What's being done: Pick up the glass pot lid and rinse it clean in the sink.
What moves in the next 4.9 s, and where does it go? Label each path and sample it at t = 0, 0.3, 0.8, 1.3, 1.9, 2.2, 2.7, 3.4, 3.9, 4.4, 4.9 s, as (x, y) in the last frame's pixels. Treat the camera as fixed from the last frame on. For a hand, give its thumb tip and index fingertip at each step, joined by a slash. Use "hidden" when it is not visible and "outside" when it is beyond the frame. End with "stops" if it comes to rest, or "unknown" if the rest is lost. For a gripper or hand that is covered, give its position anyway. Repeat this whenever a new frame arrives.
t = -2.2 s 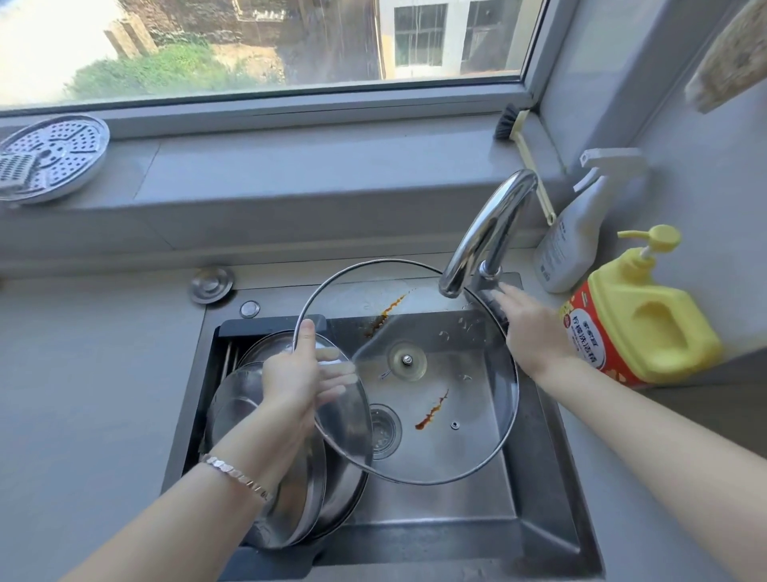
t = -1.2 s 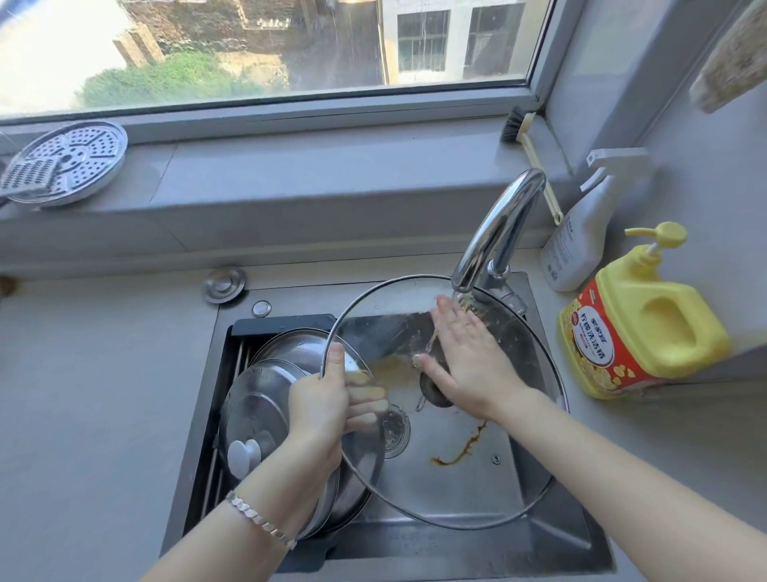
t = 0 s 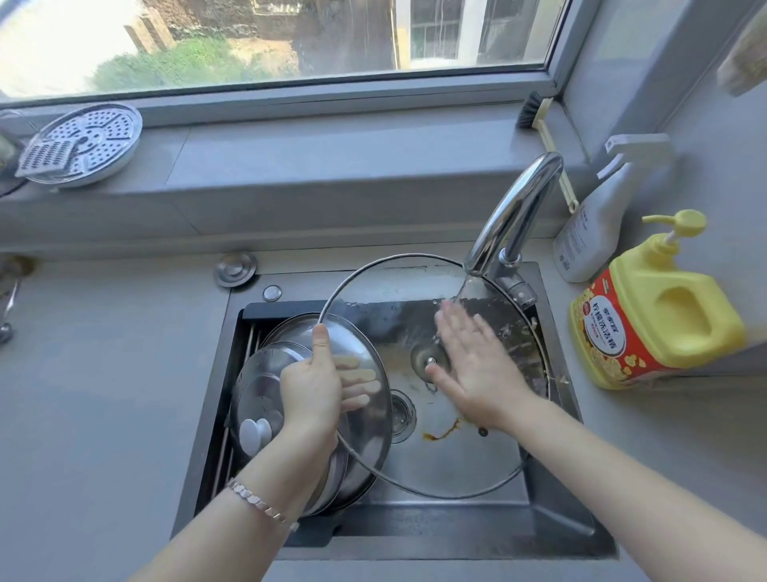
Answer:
glass pot lid with wire loop handle: (434, 373) (411, 342) (405, 334) (478, 363) (397, 329) (418, 350) (438, 382) (482, 390) (449, 310) (441, 349) (508, 420)
left hand: (320, 322)/(358, 362) (302, 308)/(343, 344) (295, 313)/(338, 345) (349, 326)/(390, 360) (334, 267)/(354, 317) (336, 288)/(362, 332) (334, 335)/(363, 372) (359, 343)/(397, 381) (325, 306)/(372, 333) (331, 317)/(367, 355) (410, 418)/(419, 440)
right hand: (427, 361)/(438, 304) (419, 371)/(434, 313) (438, 394)/(429, 332) (363, 328)/(374, 274) (487, 407)/(469, 405) (421, 391)/(443, 337) (460, 333)/(487, 297) (411, 329)/(433, 275) (381, 445)/(368, 388) (489, 401)/(511, 339) (580, 381)/(570, 351)

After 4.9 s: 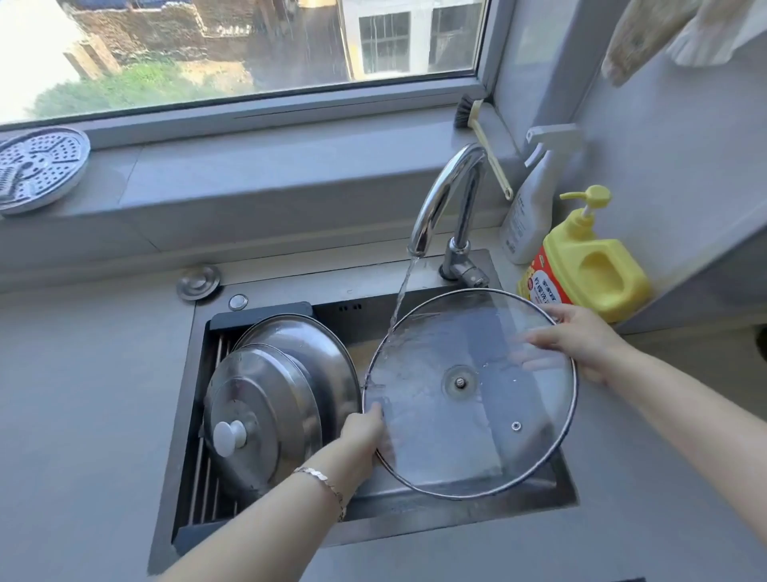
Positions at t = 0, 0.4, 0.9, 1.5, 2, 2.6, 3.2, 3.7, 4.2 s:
glass pot lid with wire loop handle: (467, 390) (458, 359) (412, 338) (413, 363) (412, 354) (392, 333) (371, 329) (379, 334) (401, 367)
left hand: (380, 401)/(391, 422) (437, 288)/(448, 315) (362, 315)/(384, 316) (341, 302)/(387, 327) (340, 296)/(385, 318) (303, 307)/(347, 313) (276, 317)/(325, 323) (283, 312)/(332, 326) (306, 324)/(348, 349)
right hand: (523, 344)/(514, 320) (472, 316)/(446, 288) (381, 376)/(379, 331) (361, 312)/(358, 275) (401, 265)/(413, 255) (335, 325)/(345, 281) (406, 336)/(422, 299) (452, 303)/(460, 289) (427, 299)/(420, 275)

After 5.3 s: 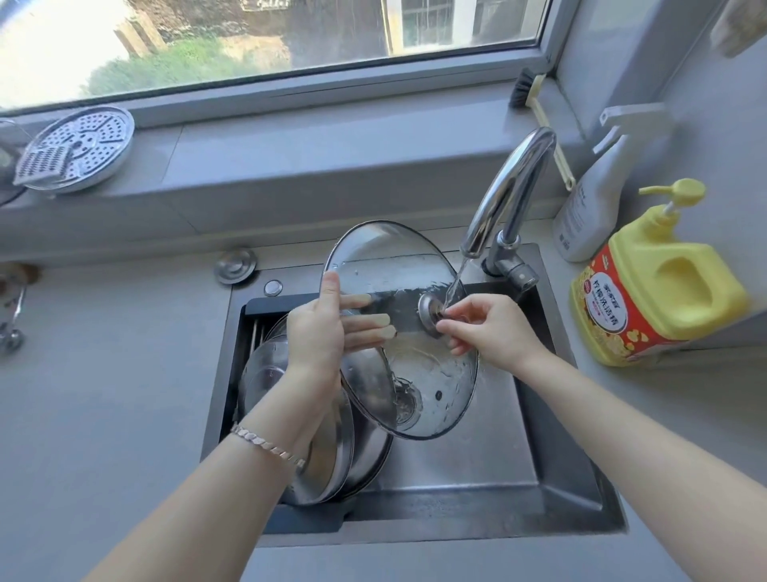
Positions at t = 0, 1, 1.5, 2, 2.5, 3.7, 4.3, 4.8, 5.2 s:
glass pot lid with wire loop handle: (403, 328) (453, 351) (410, 365) (383, 376) (388, 387) (294, 368) (302, 377) (300, 378) (294, 377)
left hand: (333, 269)/(373, 304) (446, 269)/(455, 307) (395, 291)/(406, 320) (355, 300)/(373, 332) (354, 321)/(371, 349) (223, 401)/(238, 391) (235, 391)/(238, 385) (229, 398)/(231, 396) (224, 399)/(222, 402)
right hand: (436, 328)/(443, 320) (536, 302)/(537, 337) (507, 294)/(506, 279) (421, 351)/(427, 379) (422, 352)/(435, 395) (223, 350)/(232, 353) (262, 350)/(257, 362) (250, 347)/(284, 342) (282, 347)/(295, 326)

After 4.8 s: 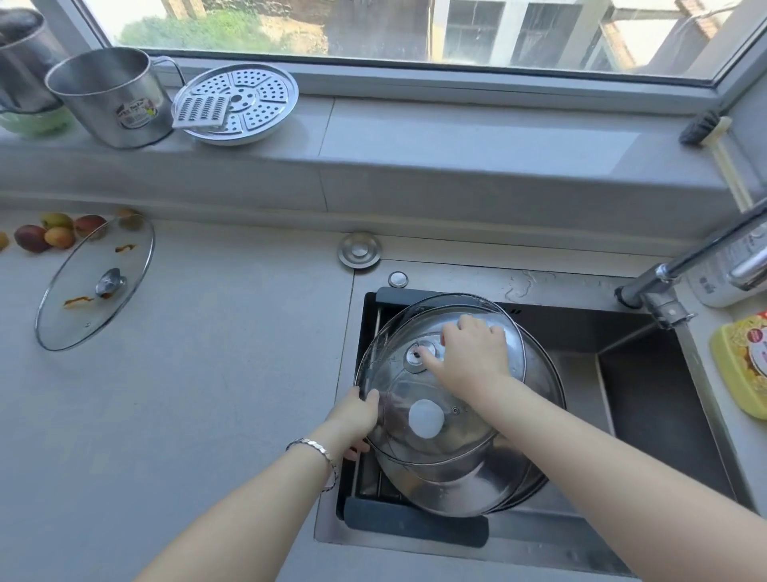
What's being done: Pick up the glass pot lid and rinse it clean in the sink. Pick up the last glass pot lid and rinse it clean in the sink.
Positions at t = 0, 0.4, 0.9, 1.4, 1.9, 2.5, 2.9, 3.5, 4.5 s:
glass pot lid with round steel knob: (96, 280) (96, 280) (96, 280) (115, 287) (189, 277) (497, 322) (561, 392) (577, 367) (608, 364)
chrome faucet handle: (669, 311) (669, 311) (669, 311) (669, 311) (669, 311) (669, 311) (669, 311) (682, 307) (749, 316)
left hand: (373, 388)/(359, 384) (380, 389)/(361, 390) (247, 361)/(262, 369) (92, 321)/(121, 321) (141, 316)/(124, 306) (440, 324)/(459, 326) (544, 347)/(562, 372) (573, 294)/(586, 323) (599, 290)/(615, 318)
right hand: (422, 340)/(447, 340) (461, 346)/(466, 326) (353, 322)/(352, 328) (208, 306)/(213, 313) (267, 296)/(275, 308) (629, 326)/(597, 346) (705, 372)/(688, 356) (701, 326)/(676, 320) (643, 380)/(609, 329)

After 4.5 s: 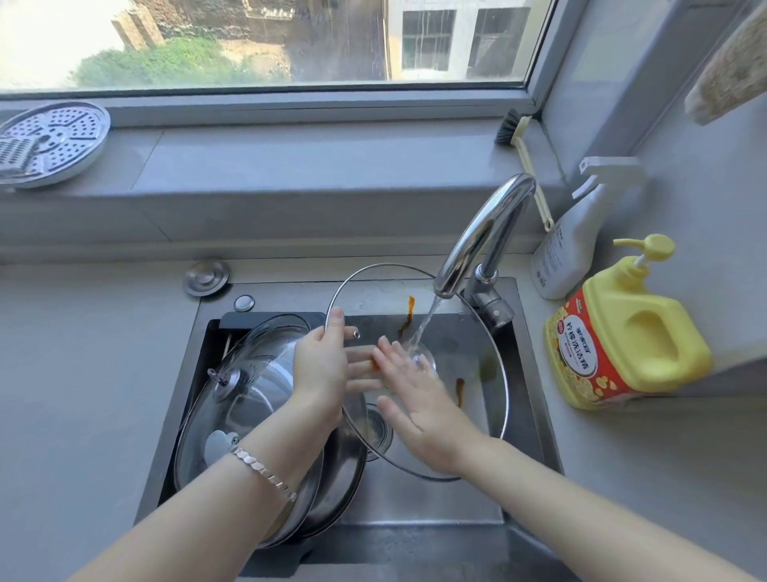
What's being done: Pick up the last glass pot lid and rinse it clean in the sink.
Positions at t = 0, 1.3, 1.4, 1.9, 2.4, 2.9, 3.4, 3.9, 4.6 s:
glass pot lid with round steel knob: (416, 371) (423, 400) (427, 402) (431, 423) (441, 431) (421, 415) (422, 363) (437, 373) (404, 386)
left hand: (337, 306)/(360, 331) (317, 335)/(345, 359) (323, 338)/(348, 362) (326, 352)/(353, 377) (330, 353)/(357, 379) (318, 351)/(346, 378) (299, 324)/(340, 346) (314, 331)/(354, 346) (286, 341)/(326, 363)
right hand: (376, 393)/(374, 341) (397, 361)/(410, 304) (375, 385)/(379, 318) (387, 350)/(401, 297) (352, 355)/(358, 299) (402, 333)/(432, 287) (378, 409)/(376, 354) (335, 410)/(323, 351) (455, 398)/(483, 336)

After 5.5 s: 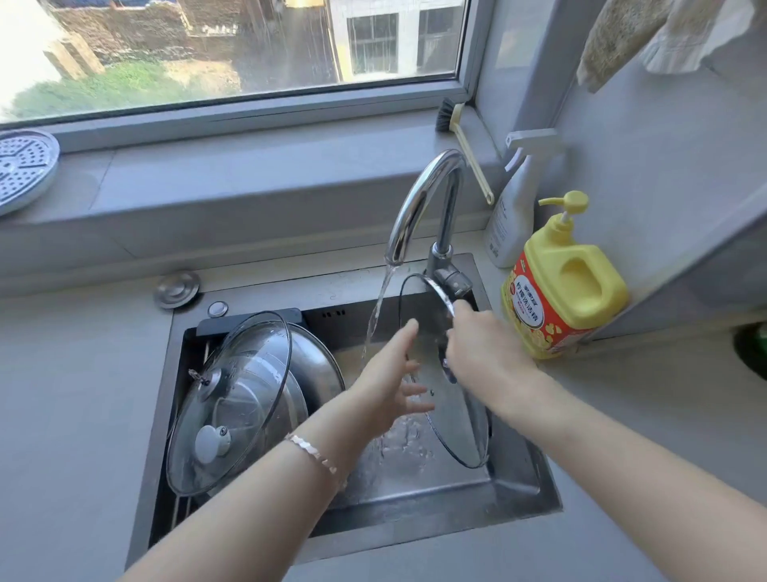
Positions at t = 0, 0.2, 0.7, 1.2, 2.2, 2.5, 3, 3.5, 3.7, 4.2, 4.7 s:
glass pot lid with round steel knob: (445, 370) (384, 330) (407, 357) (387, 353) (345, 323) (365, 351) (375, 358) (347, 352) (343, 351) (339, 342) (352, 353)
left hand: (421, 324)/(416, 343) (405, 312)/(408, 331) (337, 301)/(379, 323) (321, 299)/(365, 322) (256, 307)/(309, 314) (270, 315)/(324, 332) (296, 312)/(344, 338) (266, 300)/(313, 326) (261, 299)/(308, 325) (251, 296)/(298, 319) (305, 292)/(333, 318)
right hand: (457, 325)/(454, 316) (414, 360)/(402, 309) (346, 305)/(349, 278) (342, 287)/(346, 259) (370, 366)/(389, 315) (414, 293)/(419, 272) (299, 331)/(297, 277) (365, 319)/(366, 322) (351, 305)/(366, 312) (364, 288)/(366, 310) (372, 309)/(388, 334)

